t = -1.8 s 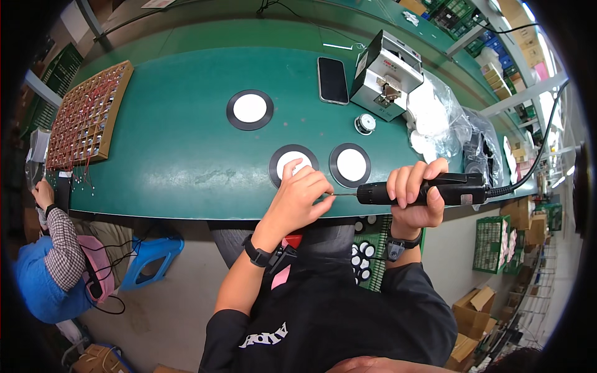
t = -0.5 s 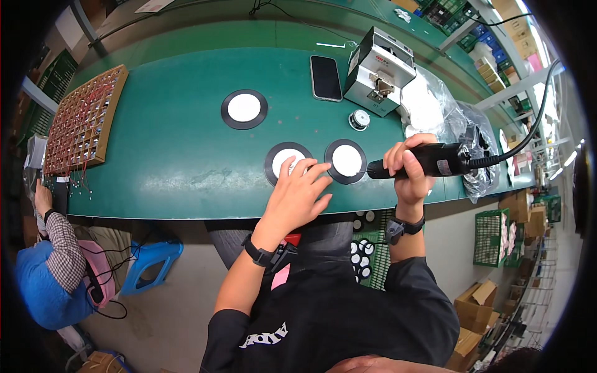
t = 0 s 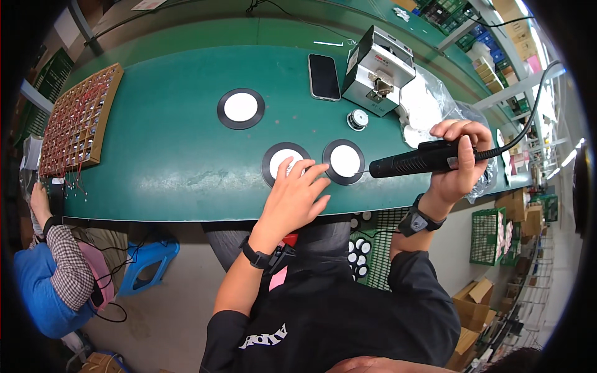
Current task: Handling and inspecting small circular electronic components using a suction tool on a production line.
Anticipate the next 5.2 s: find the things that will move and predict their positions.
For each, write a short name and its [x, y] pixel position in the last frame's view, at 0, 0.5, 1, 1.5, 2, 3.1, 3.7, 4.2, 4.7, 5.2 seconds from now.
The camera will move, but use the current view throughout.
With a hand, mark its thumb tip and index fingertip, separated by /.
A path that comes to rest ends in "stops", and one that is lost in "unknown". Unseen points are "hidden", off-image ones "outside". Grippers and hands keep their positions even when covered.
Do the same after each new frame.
black corded electric screwdriver: [424, 159] [418, 158] [418, 163] [419, 159] [415, 153] [442, 127] [429, 167] [425, 167] [420, 162] [448, 131]
black-rimmed white disc: [343, 161] [343, 161] [356, 162] [361, 179] [356, 183] [343, 172] stops
left hand: [325, 198]/[325, 184] [326, 199]/[326, 185] [326, 199]/[326, 185] [331, 202]/[337, 185] [335, 205]/[342, 184] [331, 206]/[345, 191] stops
right hand: [464, 141]/[467, 123] [456, 138]/[454, 138] [457, 144]/[455, 147] [456, 140]/[452, 142] [443, 140]/[438, 125] [466, 100]/[465, 94] [445, 155]/[451, 148] [442, 157]/[448, 148] [432, 149]/[439, 139] [478, 106]/[478, 103]

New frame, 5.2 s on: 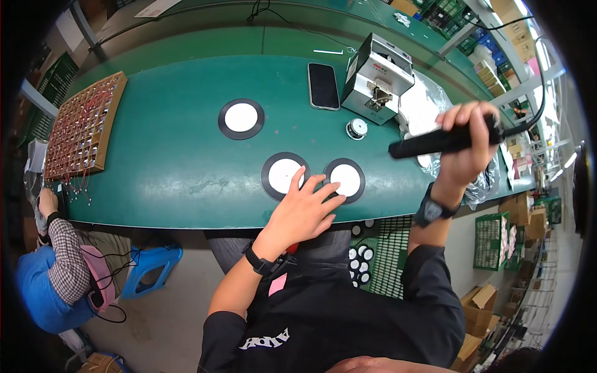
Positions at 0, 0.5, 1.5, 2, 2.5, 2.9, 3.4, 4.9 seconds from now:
black corded electric screwdriver: [444, 139] [429, 75] [408, 140] [410, 139] [419, 169] [428, 259] [436, 253] [407, 204]
black-rimmed white disc: [343, 180] [342, 181] [344, 181] [343, 180] [331, 171] [382, 205] hidden hidden
left hand: [332, 215]/[342, 197] [330, 215]/[342, 196] [331, 216]/[341, 197] [331, 215]/[340, 197] [325, 213]/[331, 191] [359, 238]/[374, 220] [359, 237]/[371, 221] [355, 232]/[358, 222]
right hand: [474, 111]/[474, 108] [442, 40]/[443, 42] [420, 114]/[421, 112] [420, 113]/[421, 110] [444, 156]/[446, 155] [460, 276]/[460, 263] [438, 267]/[436, 249] [399, 218]/[388, 199]

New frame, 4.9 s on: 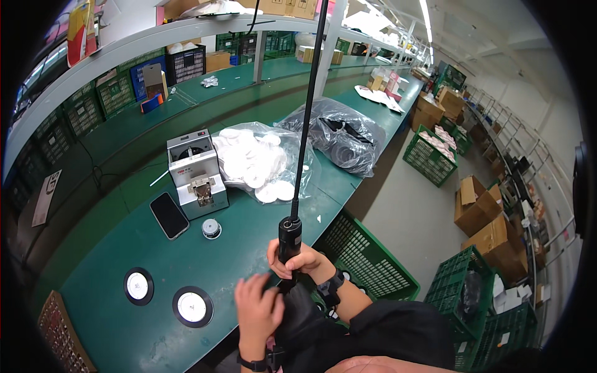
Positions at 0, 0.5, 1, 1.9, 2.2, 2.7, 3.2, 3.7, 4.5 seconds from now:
black corded electric screwdriver: [288, 252] [321, 286] [216, 124] [198, 231] [198, 232] [197, 221] [198, 226] [210, 147] [268, 133]
black-rimmed white disc: [192, 307] [192, 307] [197, 277] [194, 275] [194, 276] [193, 276] [197, 275] stops
left hand: [280, 300]/[274, 291] [223, 301]/[196, 285] [217, 294]/[199, 256] [212, 292]/[191, 253] stops
right hand: [289, 269]/[271, 261] [341, 299]/[303, 302] [194, 113]/[197, 102] [186, 238]/[180, 219] [186, 243]/[181, 225] [182, 230]/[182, 216] [182, 231]/[182, 221] [180, 158]/[182, 140] [238, 138]/[244, 116]

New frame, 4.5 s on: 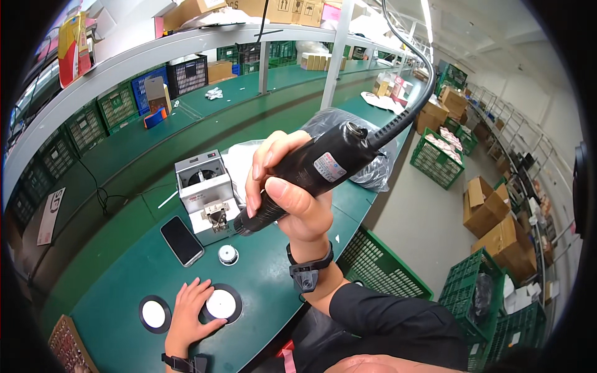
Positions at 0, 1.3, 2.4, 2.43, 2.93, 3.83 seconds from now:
black corded electric screwdriver: [300, 175] [274, 201] hidden hidden [251, 205] [245, 209]
black-rimmed white disc: [221, 304] [219, 313] [217, 305] [217, 305] [216, 318] [217, 318]
left hand: [225, 324]/[212, 291] [222, 330]/[211, 303] [229, 322]/[208, 297] [229, 323]/[207, 297] [227, 336]/[209, 309] [228, 336]/[210, 306]
right hand: [267, 182]/[270, 154] [227, 225]/[233, 185] unknown

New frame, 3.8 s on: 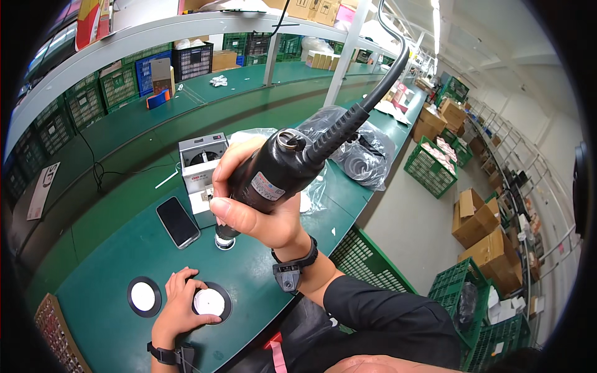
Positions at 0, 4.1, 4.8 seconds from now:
black corded electric screwdriver: [264, 182] [244, 189] [240, 193]
left hand: [219, 322]/[203, 291] [219, 316]/[203, 286] [216, 310]/[201, 284]
right hand: [214, 209]/[220, 172] [195, 221]/[200, 179] [193, 219]/[197, 189]

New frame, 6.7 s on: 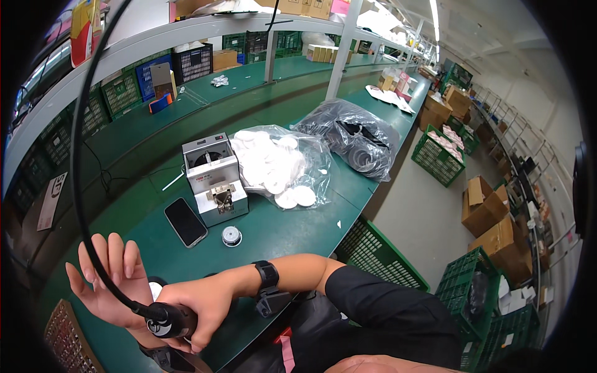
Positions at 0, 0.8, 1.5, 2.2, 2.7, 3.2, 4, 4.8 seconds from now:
black corded electric screwdriver: [175, 320] [178, 326] [175, 322] [177, 313] [199, 266] [214, 267] [224, 294] [218, 295]
left hand: [66, 260]/[94, 281] [69, 252]/[89, 276] [133, 228]/[139, 247] [124, 245]/[135, 263] [179, 288]/[157, 232] [202, 292]/[163, 226] [221, 308]/[184, 244] [218, 311]/[186, 245]
right hand: [199, 355]/[182, 349] [205, 362]/[194, 356] [197, 361]/[184, 351] [195, 351]/[182, 342] [193, 310]/[174, 286] [214, 312]/[192, 288] [252, 339]/[226, 324] [248, 343]/[223, 326]

